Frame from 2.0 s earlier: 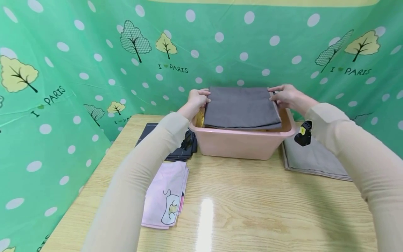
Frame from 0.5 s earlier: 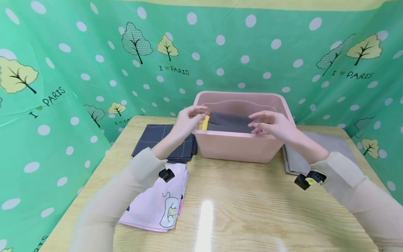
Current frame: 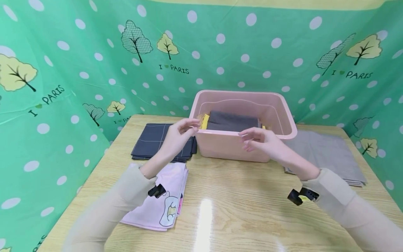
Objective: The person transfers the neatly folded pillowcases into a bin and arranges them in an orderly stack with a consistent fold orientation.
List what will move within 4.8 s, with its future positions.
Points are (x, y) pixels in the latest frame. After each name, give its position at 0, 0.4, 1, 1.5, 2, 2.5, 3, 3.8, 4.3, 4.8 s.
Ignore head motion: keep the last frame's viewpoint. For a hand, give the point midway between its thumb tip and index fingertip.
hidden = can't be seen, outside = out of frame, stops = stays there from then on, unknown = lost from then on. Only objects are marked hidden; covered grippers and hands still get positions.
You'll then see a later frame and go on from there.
pink folded pillowcase with peach print: (159, 200) (159, 200) (159, 200) (159, 200) (159, 200) (159, 200) (159, 200) (150, 190) stops
left hand: (195, 124) (186, 137) (164, 151) (150, 158) (137, 164) (125, 168) (120, 173) (124, 180) stops
right hand: (241, 139) (231, 150) (215, 162) (206, 170) (195, 175) (187, 179) (185, 178) (180, 184) (174, 188) (172, 189)

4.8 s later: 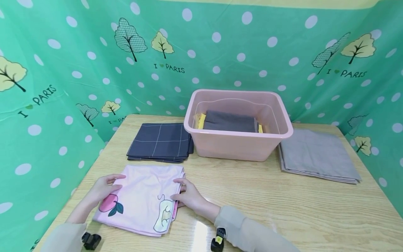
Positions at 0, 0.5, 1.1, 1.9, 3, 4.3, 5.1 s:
pink folded pillowcase with peach print: (143, 197) (144, 197) (149, 196) (158, 195) (173, 191) (198, 189) (215, 190)
left hand: (118, 185) (118, 184) (124, 181) (131, 179) (144, 175) (171, 172) (184, 172)
right hand: (169, 190) (170, 190) (176, 185) (185, 183) (201, 178) (226, 178) (241, 177)

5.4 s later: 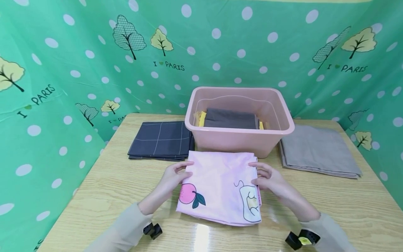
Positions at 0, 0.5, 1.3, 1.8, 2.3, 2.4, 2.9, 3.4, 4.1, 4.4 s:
pink folded pillowcase with peach print: (221, 186) (226, 183) (230, 175) (232, 173) (233, 172) (233, 170) (233, 159) (235, 146) (236, 134) (238, 130)
left hand: (189, 169) (191, 166) (193, 157) (194, 154) (193, 152) (192, 151) (193, 141) (195, 128) (197, 116) (199, 111)
right hand: (248, 173) (256, 169) (264, 162) (267, 158) (269, 157) (269, 156) (271, 144) (272, 132) (273, 118) (273, 113)

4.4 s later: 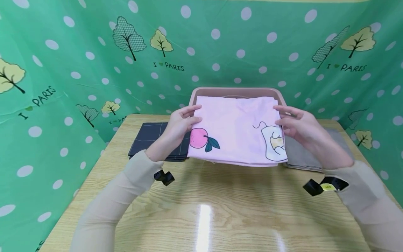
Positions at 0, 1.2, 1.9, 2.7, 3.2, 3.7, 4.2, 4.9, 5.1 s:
pink folded pillowcase with peach print: (237, 130) (240, 112) (241, 107) (242, 103) (241, 106) (241, 107) (236, 118) stops
left hand: (199, 111) (205, 95) (206, 91) (206, 88) (206, 91) (207, 94) (210, 96) (227, 103) (231, 105)
right hand: (273, 112) (272, 97) (270, 91) (270, 87) (269, 90) (268, 92) (271, 98) (271, 105) (274, 108)

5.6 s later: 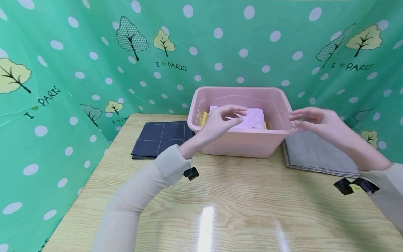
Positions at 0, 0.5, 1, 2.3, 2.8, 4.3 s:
left hand: (243, 114) (255, 132) (263, 143) (279, 163) (284, 164) (289, 157)
right hand: (292, 118) (309, 130) (324, 139) (338, 155) (339, 155) (350, 151)

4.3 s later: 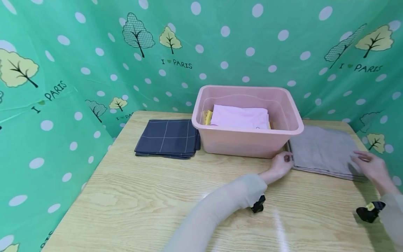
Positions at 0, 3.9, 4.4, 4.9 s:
light gray folded pillowcase: (326, 151) (341, 172) (343, 176) (339, 180)
left hand: (293, 158) (306, 170) (306, 176) (303, 179)

